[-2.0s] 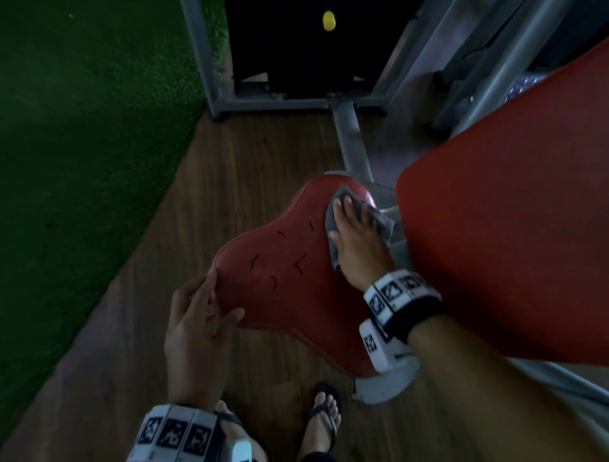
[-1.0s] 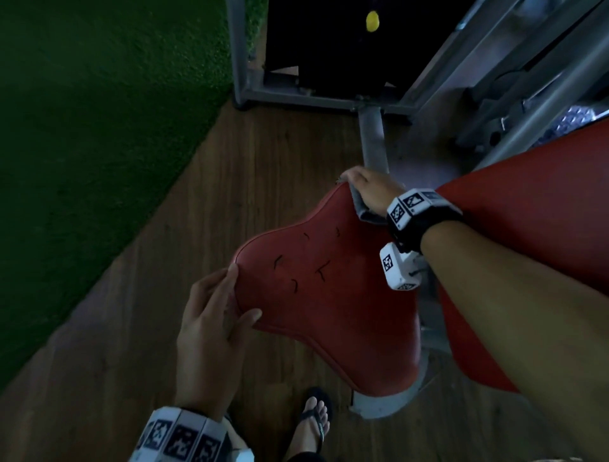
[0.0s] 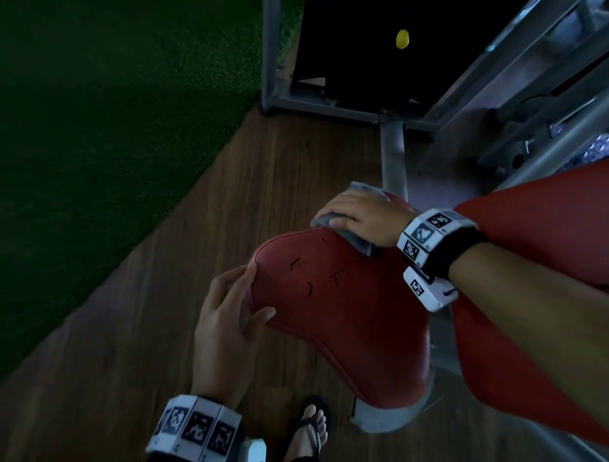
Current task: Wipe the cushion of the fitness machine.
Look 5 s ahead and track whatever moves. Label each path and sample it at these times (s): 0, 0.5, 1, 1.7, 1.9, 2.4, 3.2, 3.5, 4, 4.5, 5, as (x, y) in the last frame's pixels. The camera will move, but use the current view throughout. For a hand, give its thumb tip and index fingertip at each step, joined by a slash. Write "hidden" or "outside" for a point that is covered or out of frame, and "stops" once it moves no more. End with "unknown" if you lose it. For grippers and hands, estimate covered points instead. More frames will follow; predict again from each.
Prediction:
grey cleaning cloth: (352, 218) (368, 213) (380, 247) (364, 301) (362, 277) (347, 286) (343, 292) (381, 272) (301, 257) (299, 249) (294, 253)
left hand: (272, 312)/(255, 265) (274, 309)/(257, 264) (274, 308)/(258, 263) (274, 308)/(255, 263) (274, 310)/(256, 263) (275, 312)/(258, 263) (254, 296)/(258, 270) (245, 292)/(251, 266) (235, 290)/(243, 271) (250, 296)/(248, 275) (249, 298)/(247, 277)
right hand: (329, 218)/(317, 220) (360, 217)/(352, 197) (359, 255)/(361, 227) (337, 315)/(341, 279) (334, 275)/(339, 245) (325, 298)/(321, 262) (313, 305)/(322, 265) (355, 255)/(378, 232) (263, 279)/(265, 240) (263, 244)/(261, 230) (259, 273)/(251, 241)

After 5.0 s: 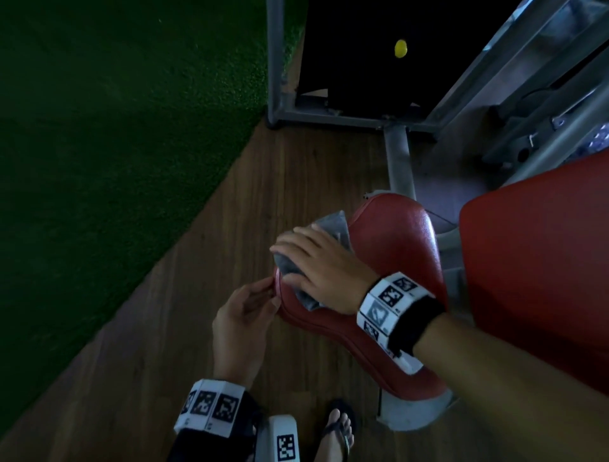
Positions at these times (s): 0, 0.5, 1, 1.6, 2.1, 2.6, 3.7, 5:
grey cleaning cloth: (315, 257) (417, 316) (379, 295) (375, 294) (321, 264) (295, 290) (309, 325) (355, 347)
left hand: (276, 302)/(273, 283) (278, 304)/(276, 284) (282, 298)/(280, 277) (399, 338)/(403, 293) (335, 276)/(329, 234) (295, 280)/(264, 254) (323, 320)/(272, 311) (368, 343)/(317, 333)
right hand: (284, 277)/(274, 248) (391, 315)/(408, 283) (347, 297)/(356, 260) (441, 353)/(465, 326) (438, 356)/(458, 326) (437, 358)/(464, 327) (444, 375)/(465, 334) (446, 386)/(462, 349)

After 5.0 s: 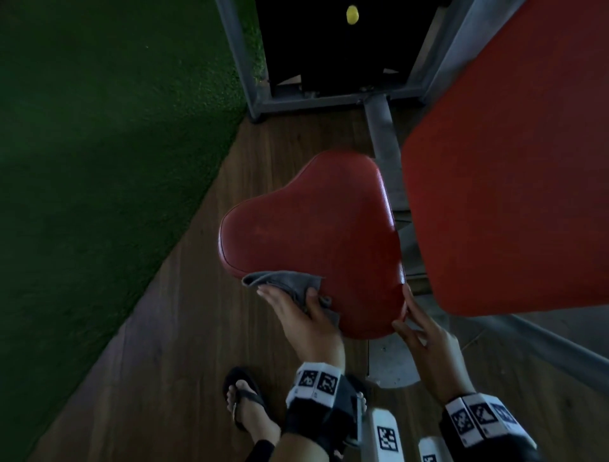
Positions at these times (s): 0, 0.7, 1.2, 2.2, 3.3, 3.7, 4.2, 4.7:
grey cleaning cloth: (293, 291) (267, 279) (309, 288) (335, 261) (371, 321) (364, 324) stops
left hand: (306, 286)/(255, 280) (280, 272)/(228, 274) (340, 296)/(302, 270) (241, 239)/(239, 209) (238, 246)/(236, 214) stops
right hand: (394, 322)/(407, 284) (393, 325)/(406, 285) (392, 322)/(407, 282) (309, 261)/(326, 230) (390, 298)/(411, 309) (385, 307)/(413, 320) (382, 308)/(421, 322) (379, 305)/(417, 312)

